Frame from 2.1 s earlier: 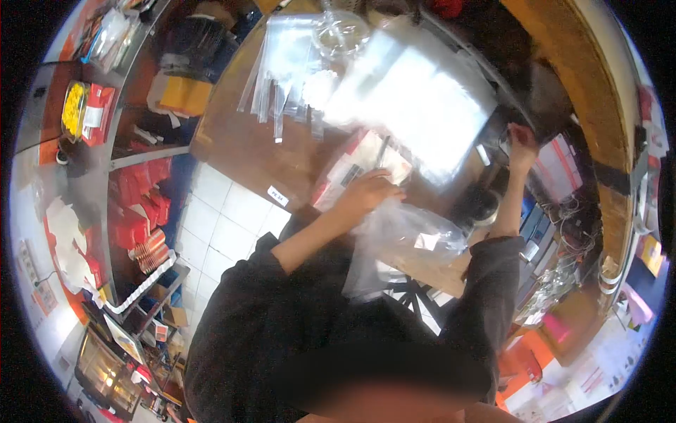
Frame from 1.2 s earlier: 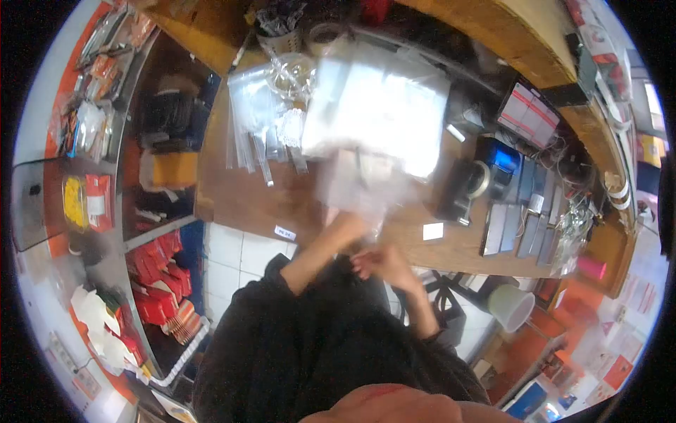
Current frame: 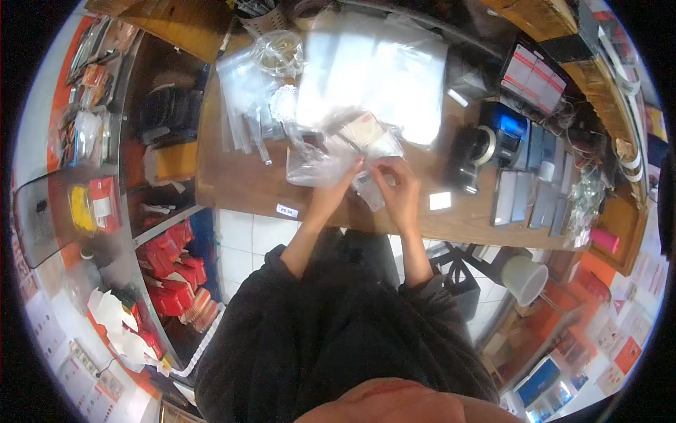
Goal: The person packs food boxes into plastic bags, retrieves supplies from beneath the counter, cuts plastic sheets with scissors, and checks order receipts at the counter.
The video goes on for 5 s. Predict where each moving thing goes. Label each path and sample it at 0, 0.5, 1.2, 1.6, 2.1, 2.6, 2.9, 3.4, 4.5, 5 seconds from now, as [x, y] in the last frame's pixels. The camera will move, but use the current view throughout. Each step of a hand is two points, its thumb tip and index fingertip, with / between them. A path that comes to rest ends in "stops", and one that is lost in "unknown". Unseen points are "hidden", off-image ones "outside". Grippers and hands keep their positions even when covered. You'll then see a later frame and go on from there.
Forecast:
red and white food box: [368, 143] [366, 142] [385, 188] stops
clear plastic bag: [340, 155] [333, 154] [371, 178] [379, 195] [383, 196] [375, 191] [380, 186] [384, 204] stops
clear lidded plastic cup: [279, 53] [279, 53] [279, 53] [279, 53] [279, 53] [279, 53] [284, 48] [319, 175] [317, 184] [322, 185]
left hand: [359, 166]/[357, 158] [357, 162]/[356, 155] [378, 197]/[376, 176] [373, 213]/[365, 168] [370, 191]/[371, 175] [271, 41]/[251, 35] [295, 65]/[275, 28] [329, 198]/[315, 152] [301, 172]/[301, 181] [321, 218]/[321, 199]
right hand: [379, 168]/[380, 164] [372, 170]/[373, 165] [390, 129]/[392, 123] [389, 182]/[390, 160] [397, 195]/[398, 186] [397, 204]/[392, 209] [408, 187]/[401, 197] [419, 184]/[399, 192] [336, 214]/[340, 209] [336, 219]/[342, 211]

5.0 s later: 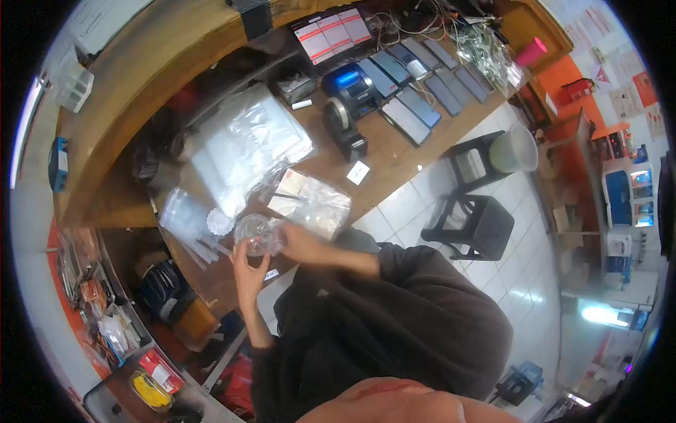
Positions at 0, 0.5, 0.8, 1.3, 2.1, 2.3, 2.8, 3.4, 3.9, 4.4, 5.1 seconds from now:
clear plastic bag: [301, 208] [306, 207] [308, 207] [302, 209] [286, 214] [280, 225] [281, 209] [285, 194] [283, 204] [275, 209] [269, 226]
clear lidded plastic cup: [255, 234] [257, 233] [258, 234] [255, 233] [256, 241] [262, 242] [268, 228] [263, 225] stops
left hand: [267, 252]/[256, 241] [274, 246]/[262, 243] [264, 246]/[257, 244] [259, 243]/[250, 240] [254, 244]/[251, 250] [257, 248]/[264, 251] [288, 227]/[269, 215] [249, 224]/[254, 221] [234, 231]/[240, 225] [249, 222]/[244, 211] [241, 246]/[238, 241]
right hand: [280, 246]/[280, 238] [269, 236]/[274, 227] [276, 223]/[277, 233] [267, 242]/[266, 233] [288, 214]/[280, 213] [271, 258]/[271, 247] [288, 230]/[271, 221] [282, 89]/[284, 85] [281, 79]/[281, 77] [261, 210]/[259, 210] [266, 225]/[268, 226]

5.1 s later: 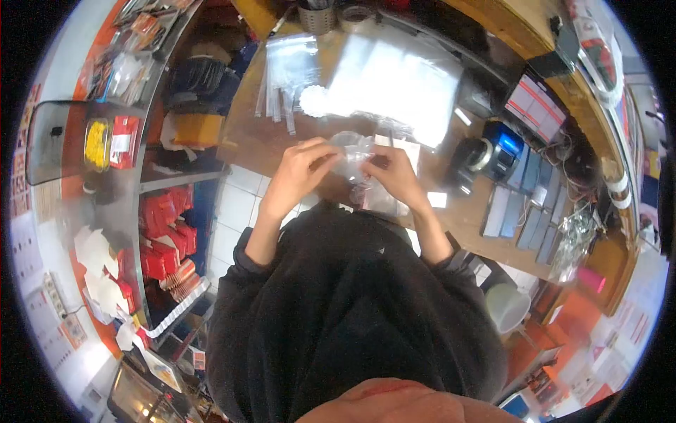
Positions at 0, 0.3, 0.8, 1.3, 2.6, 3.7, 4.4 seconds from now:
white paper receipt: hidden hidden hidden hidden [650, 164] [643, 176] [435, 212]
left hand: [334, 159]/[337, 152] [335, 149]/[336, 141] [350, 145]/[354, 139] [345, 142]/[348, 137] [418, 179]/[413, 159] [537, 212]/[538, 205] [449, 214]/[448, 209]
right hand: [364, 166]/[363, 167] [359, 165]/[354, 156] [368, 152]/[370, 146] [362, 152]/[363, 148] [642, 148]/[650, 149] [632, 188]/[633, 183] [483, 189]/[477, 185]

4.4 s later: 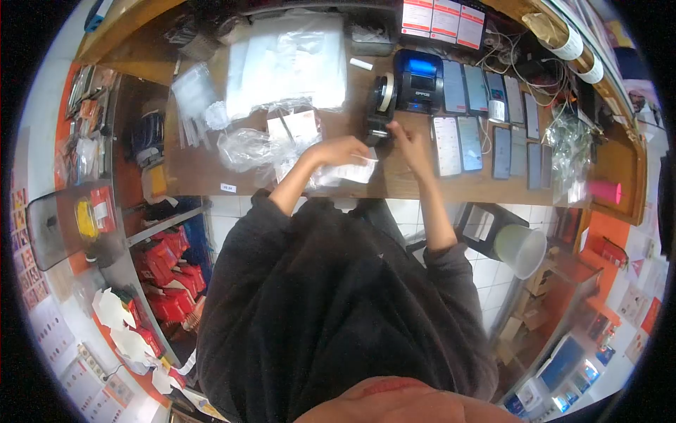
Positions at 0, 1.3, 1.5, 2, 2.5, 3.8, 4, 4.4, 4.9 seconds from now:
red and white food box: [298, 143] [298, 143] [298, 143] [301, 180] hidden outside outside hidden hidden
clear plastic bag: [277, 146] [277, 146] [277, 146] [305, 139] hidden hidden hidden hidden hidden
white paper receipt: [351, 169] [299, 189] [299, 183] [281, 210] hidden hidden hidden hidden hidden
left hand: [366, 165]/[367, 161] [281, 183]/[285, 188] [276, 182]/[282, 190] [268, 171]/[275, 174] [304, 120]/[316, 126] [424, 41]/[407, 24] [428, 41]/[413, 18] [412, 103]/[393, 74] [219, 218]/[226, 204]
right hand: [397, 124]/[393, 123] [322, 177]/[330, 165] [316, 165]/[319, 147] [270, 112]/[271, 115] unknown

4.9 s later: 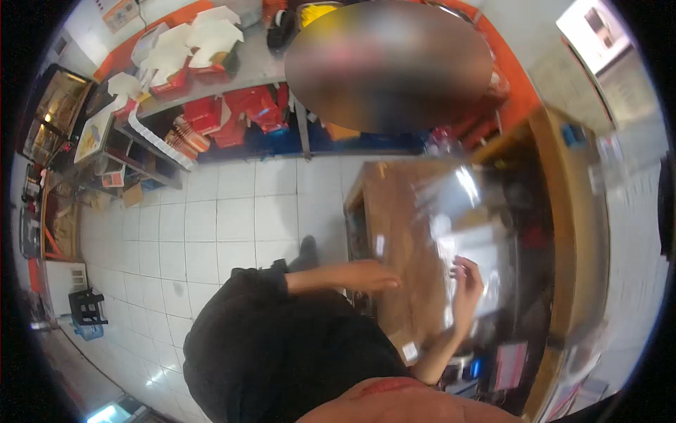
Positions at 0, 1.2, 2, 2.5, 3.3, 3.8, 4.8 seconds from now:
red food box with paper label: hidden [326, 57] [429, 306] [424, 293] stops
clear plastic bag: hidden hidden [480, 276] [493, 325] [432, 365] [432, 359] [437, 379]
left hand: [392, 284]/[398, 281] [328, 56]/[320, 43] [419, 302]/[453, 292] [445, 312]/[464, 292] [439, 352]/[454, 330] [444, 336]/[439, 328] [427, 371]/[424, 365]
right hand: [458, 268]/[458, 260] [401, 207]/[404, 199] [471, 284]/[474, 285] [490, 343]/[490, 333] [425, 408]/[428, 408] [466, 416]/[470, 418] outside

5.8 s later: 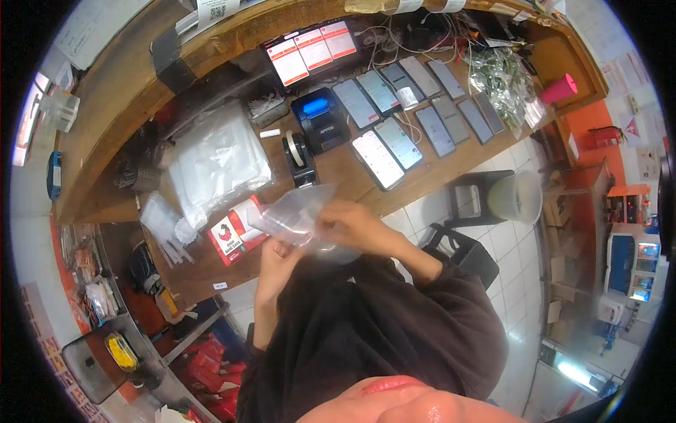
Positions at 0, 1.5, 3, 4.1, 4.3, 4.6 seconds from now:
clear plastic bag: [301, 220] [304, 229] [255, 213] [230, 298] [217, 308] [210, 305]
left hand: [297, 238]/[300, 230] [285, 262]/[283, 253] [247, 216]/[240, 213] [218, 315]/[215, 312] [192, 326]/[191, 322] [175, 327]/[174, 331]
right hand: [321, 234]/[325, 223] [428, 96]/[429, 93] [366, 133]/[368, 139] [269, 281]/[270, 262] [260, 289]/[253, 279] [264, 273]/[247, 251]

